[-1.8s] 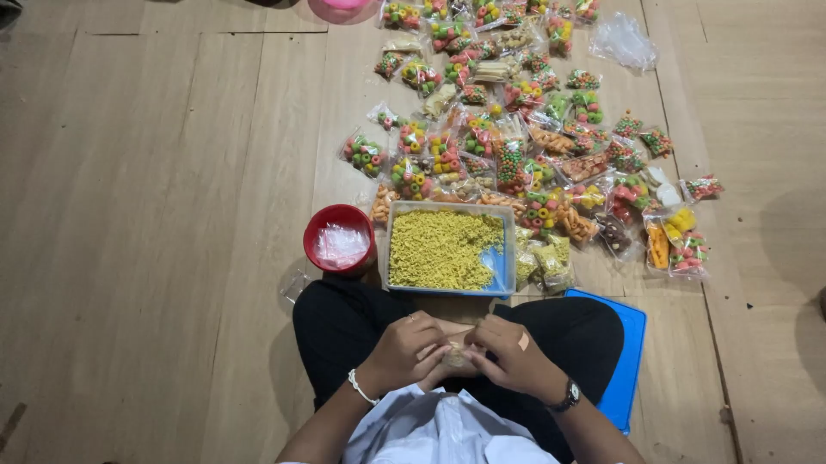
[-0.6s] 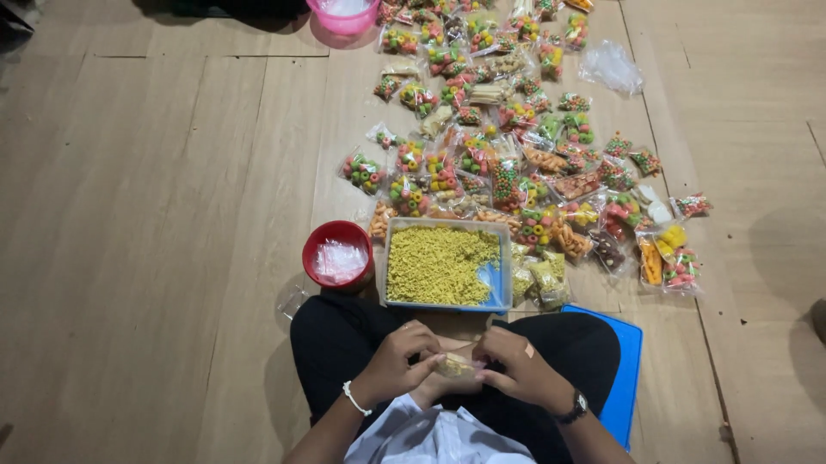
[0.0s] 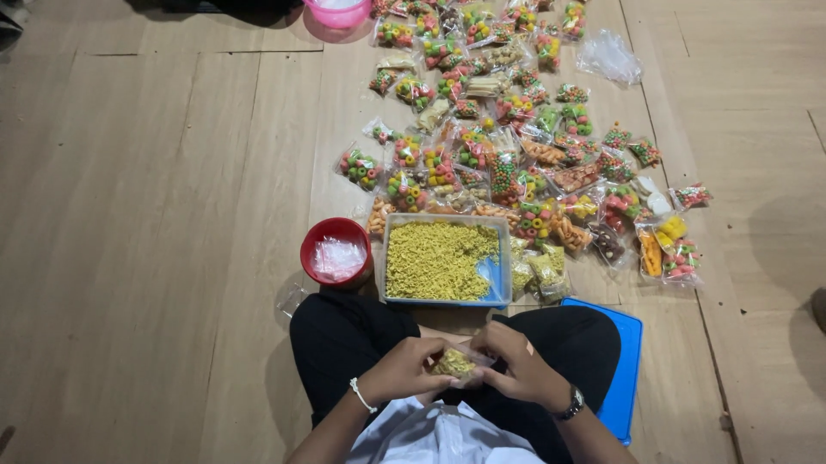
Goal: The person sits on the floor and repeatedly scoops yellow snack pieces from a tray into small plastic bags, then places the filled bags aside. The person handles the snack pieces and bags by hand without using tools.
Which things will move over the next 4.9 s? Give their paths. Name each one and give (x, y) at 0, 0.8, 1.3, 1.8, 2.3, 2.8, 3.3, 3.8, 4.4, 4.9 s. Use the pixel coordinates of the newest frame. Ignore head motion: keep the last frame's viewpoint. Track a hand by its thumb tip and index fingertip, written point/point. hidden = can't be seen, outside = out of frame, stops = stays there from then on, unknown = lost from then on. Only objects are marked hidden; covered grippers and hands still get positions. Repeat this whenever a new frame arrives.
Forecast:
small clear bag of yellow snacks: (456, 363) (467, 331) (535, 256) (531, 265) (534, 275) stops
small clear plastic bag: hidden hidden hidden hidden hidden hidden hidden (345, 227) (364, 142) (375, 150)
left hand: (456, 382)/(456, 361) (461, 379)/(450, 324) (476, 375)/(479, 343) (619, 437)/(663, 460) outside (388, 291)/(394, 270) (349, 264)/(331, 268) (347, 242)/(347, 248) (369, 170)/(358, 178) (374, 168)/(368, 184)
right hand: (475, 370)/(475, 356) (495, 327)/(495, 330) (550, 265)/(551, 273) (532, 245)/(542, 249) (542, 238)/(547, 244) (778, 255)/(780, 249) (690, 321)/(681, 319) (421, 393)/(412, 336) outside (341, 423)/(321, 417)

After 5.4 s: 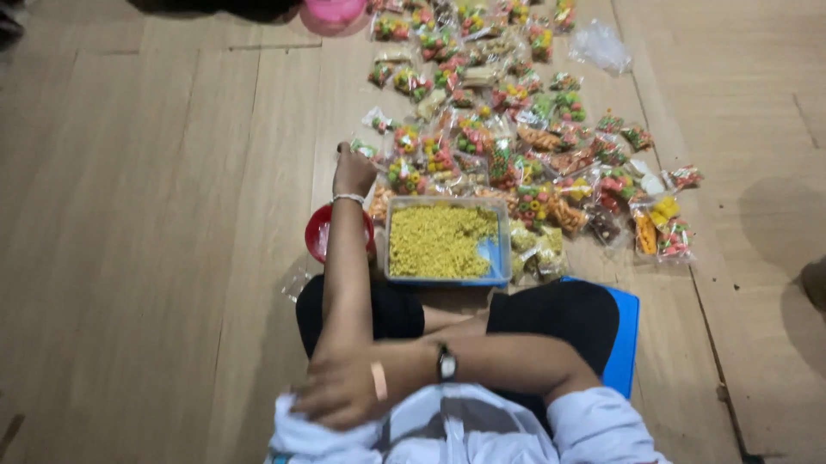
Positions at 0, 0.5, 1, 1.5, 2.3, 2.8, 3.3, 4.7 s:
small clear plastic bag: (365, 151) (400, 160) (438, 212) (458, 258) (458, 300) (458, 329) (458, 329) (439, 307)
left hand: (358, 166)/(355, 181) (390, 180)/(392, 182) (423, 216)/(417, 209) (446, 260)/(446, 258) (449, 300)/(450, 298) (455, 335)/(463, 328) (453, 337)/(454, 332) (451, 330)/(434, 307)
right hand: (331, 428)/(315, 420) outside/(270, 452) (406, 335)/(399, 311) (477, 245)/(475, 244) (443, 322)/(465, 300) (447, 343)/(456, 327) (442, 337)/(454, 332) (449, 323)/(448, 307)

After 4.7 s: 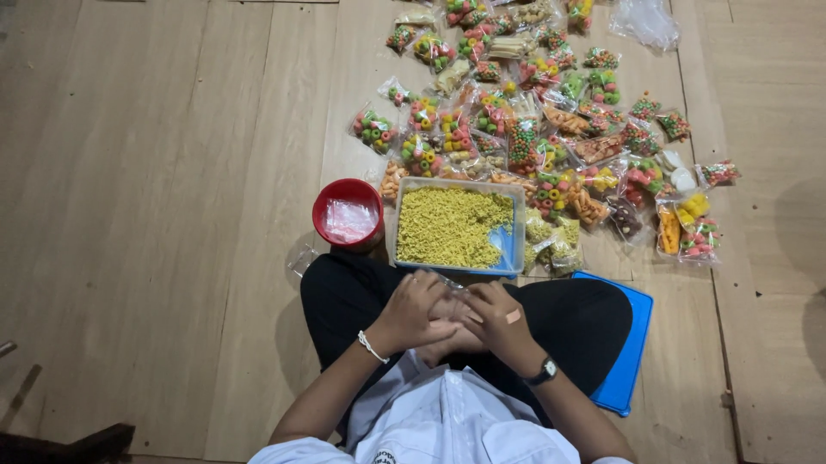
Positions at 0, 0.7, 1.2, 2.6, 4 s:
small clear plastic bag: (450, 299) (458, 313) (428, 284) (424, 283) (448, 235)
left hand: (461, 324)/(446, 299) (468, 339)/(471, 290) (441, 305)/(438, 265) (434, 304)/(433, 263) (456, 251)/(456, 216)
right hand: (460, 315)/(460, 300) (465, 325)/(459, 305) (501, 257)/(508, 252) (516, 236)/(514, 236) (514, 240)/(509, 235)

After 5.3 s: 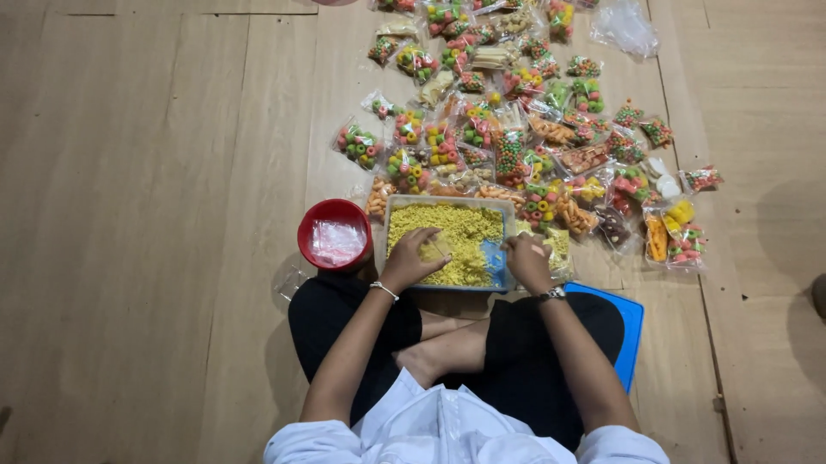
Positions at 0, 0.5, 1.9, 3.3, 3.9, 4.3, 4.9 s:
small clear plastic bag: (434, 250) (456, 253) (444, 254) (437, 250) (442, 247) (448, 253) (452, 250)
clear plastic spoon: (493, 251) (478, 243) (493, 256) (482, 235) (488, 269) (494, 249) (474, 236)
left hand: (447, 263)/(440, 231) (466, 268)/(461, 234) (454, 268)/(450, 238) (447, 259)/(437, 236) (455, 263)/(443, 228) (456, 269)/(451, 236) (464, 260)/(455, 231)
right hand: (505, 247)/(503, 250) (494, 237)/(495, 239) (504, 240)/(505, 245) (503, 232)/(506, 232) (497, 260)/(494, 263) (510, 243)/(509, 246) (501, 235)/(500, 239)

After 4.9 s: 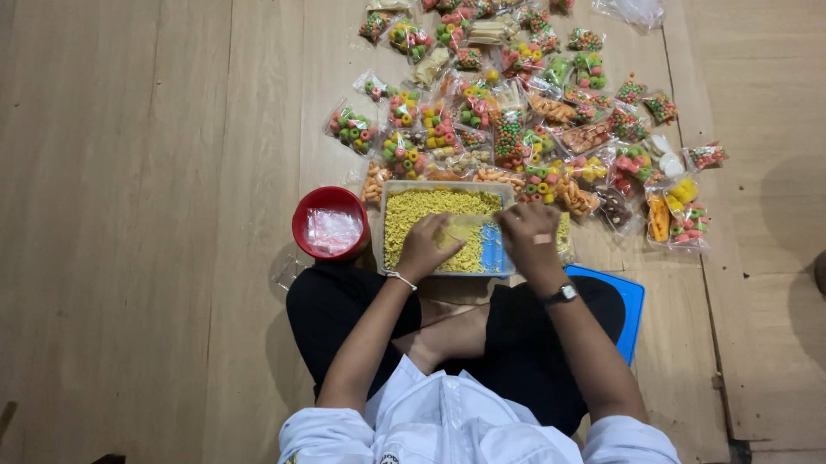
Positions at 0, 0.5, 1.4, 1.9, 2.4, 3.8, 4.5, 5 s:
small clear plastic bag: (450, 236) (439, 233) (443, 241) (445, 236) (427, 226) (452, 245) (465, 258) (463, 255)
clear plastic spoon: (472, 222) (474, 242) (488, 232) (477, 220) (486, 236) (468, 230) (481, 243) (473, 248)
left hand: (463, 246)/(453, 217) (449, 245)/(441, 215) (451, 255)/(446, 223) (452, 249)/(444, 219) (447, 228)/(427, 219) (460, 255)/(454, 245) (475, 279)/(475, 250) (475, 273)/(475, 250)
right hand: (501, 220)/(499, 224) (479, 241)/(478, 242) (503, 220)/(501, 222) (503, 213)/(502, 213) (499, 232)/(495, 233) (477, 221)/(476, 218) (496, 230)/(498, 235) (480, 239)/(480, 247)

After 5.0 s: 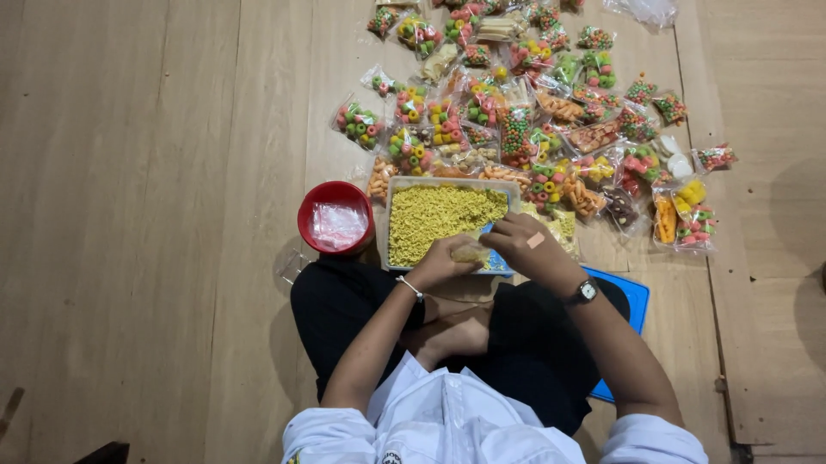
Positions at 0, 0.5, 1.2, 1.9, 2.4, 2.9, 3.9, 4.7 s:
small clear plastic bag: (469, 253) (430, 245) (440, 236) (459, 244) (458, 242) (459, 242) (427, 242) (447, 244)
clear plastic spoon: (480, 245) (487, 231) (500, 228) (471, 230) (471, 229) (473, 229) (481, 235) (476, 223)
left hand: (481, 270)/(481, 248) (446, 259)/(437, 238) (460, 245)/(449, 231) (470, 268)/(467, 246) (464, 264)/(462, 243) (467, 263)/(463, 243) (443, 249)/(434, 234) (459, 259)/(449, 237)
right hand: (486, 237)/(487, 245) (504, 235)/(499, 233) (516, 216)/(513, 218) (480, 220)/(481, 220) (483, 218)/(486, 221) (486, 220)/(489, 222) (492, 225)/(489, 227) (502, 205)/(499, 213)

